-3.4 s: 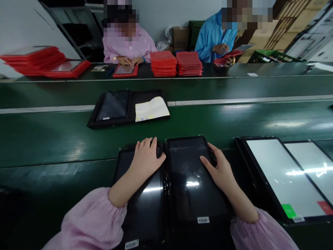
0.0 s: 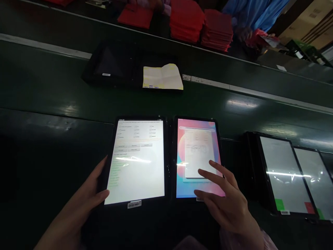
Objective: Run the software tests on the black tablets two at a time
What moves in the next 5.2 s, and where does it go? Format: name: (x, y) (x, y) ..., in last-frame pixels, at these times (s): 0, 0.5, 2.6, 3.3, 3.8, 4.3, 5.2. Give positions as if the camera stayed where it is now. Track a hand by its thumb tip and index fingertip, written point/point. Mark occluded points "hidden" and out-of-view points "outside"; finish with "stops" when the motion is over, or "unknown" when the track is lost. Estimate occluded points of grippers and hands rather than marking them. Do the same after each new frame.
right hand: (205, 192)/(193, 194) (191, 201)/(181, 194) (220, 151)/(210, 145) (196, 165)/(185, 159) (216, 152)/(207, 146) (210, 150)/(200, 147) (152, 147)/(152, 148)

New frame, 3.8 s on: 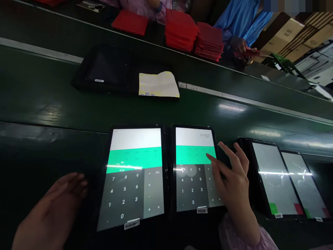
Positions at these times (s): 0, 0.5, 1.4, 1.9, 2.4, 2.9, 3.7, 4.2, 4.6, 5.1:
right hand: (214, 161)/(205, 155) (209, 162)/(199, 157) (151, 160)/(150, 160) (141, 170)/(140, 164) (151, 161)/(149, 156) (188, 149)/(184, 143) (213, 148)/(202, 140) (201, 156)/(188, 154) (181, 168)/(169, 167) (200, 157)/(191, 159)

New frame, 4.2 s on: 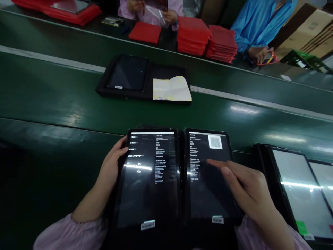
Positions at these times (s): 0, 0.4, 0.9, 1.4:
right hand: (219, 164)/(203, 160) (196, 174)/(184, 172) (217, 164)/(207, 165) (215, 149)/(205, 143)

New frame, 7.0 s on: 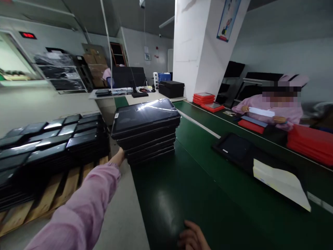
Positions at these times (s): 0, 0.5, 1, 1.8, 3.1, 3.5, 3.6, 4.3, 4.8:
black tablet: hidden hidden (162, 126) (179, 135) outside outside outside outside outside
black tablet: hidden hidden (153, 144) (171, 152) (225, 249) outside (221, 248) outside outside
stack of black tablets: hidden hidden (157, 162) (194, 186) stops

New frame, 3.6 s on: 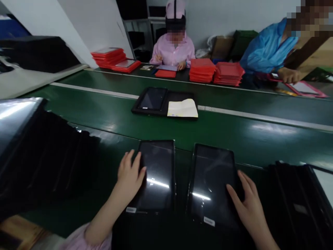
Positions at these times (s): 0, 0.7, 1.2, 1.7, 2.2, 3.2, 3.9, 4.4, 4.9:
black tablet: (214, 187) (215, 190) (214, 186) (212, 189) (209, 180) stops
black tablet: (153, 176) (155, 180) (164, 182) (163, 183) (162, 182) (161, 182) (161, 183) (163, 179) (163, 178)
left hand: (145, 166)/(142, 154) (173, 149)/(172, 141) (188, 153)/(188, 148) (153, 150)/(152, 141) (155, 166)/(152, 148) (151, 161)/(151, 149) (145, 153)/(145, 147) (142, 188)/(139, 174) (143, 193)/(138, 172)
right hand: (229, 184)/(233, 172) (225, 166)/(229, 159) (223, 164)/(226, 157) (229, 170)/(228, 164) (229, 186)/(225, 176) (224, 187)/(219, 175) (235, 191)/(224, 182) (233, 216)/(219, 211) (232, 224)/(216, 217)

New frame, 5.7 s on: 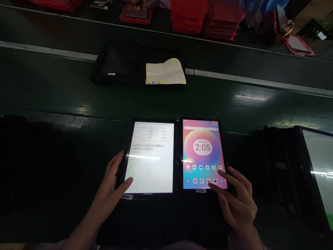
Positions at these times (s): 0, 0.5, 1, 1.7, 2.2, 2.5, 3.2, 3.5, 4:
left hand: (129, 170)/(121, 150) (130, 177)/(124, 151) (129, 178)/(123, 152) (128, 179)/(124, 153) (128, 175)/(122, 150) (118, 142)/(118, 138) (115, 140)/(113, 139) (116, 139)/(114, 141) unknown
right hand: (221, 187)/(208, 185) (198, 190)/(187, 186) (197, 188)/(186, 186) (201, 185)/(192, 185) (213, 176)/(203, 174) (224, 151)/(215, 146) (221, 149)/(213, 142) (211, 156)/(202, 155) (216, 153)/(207, 147)

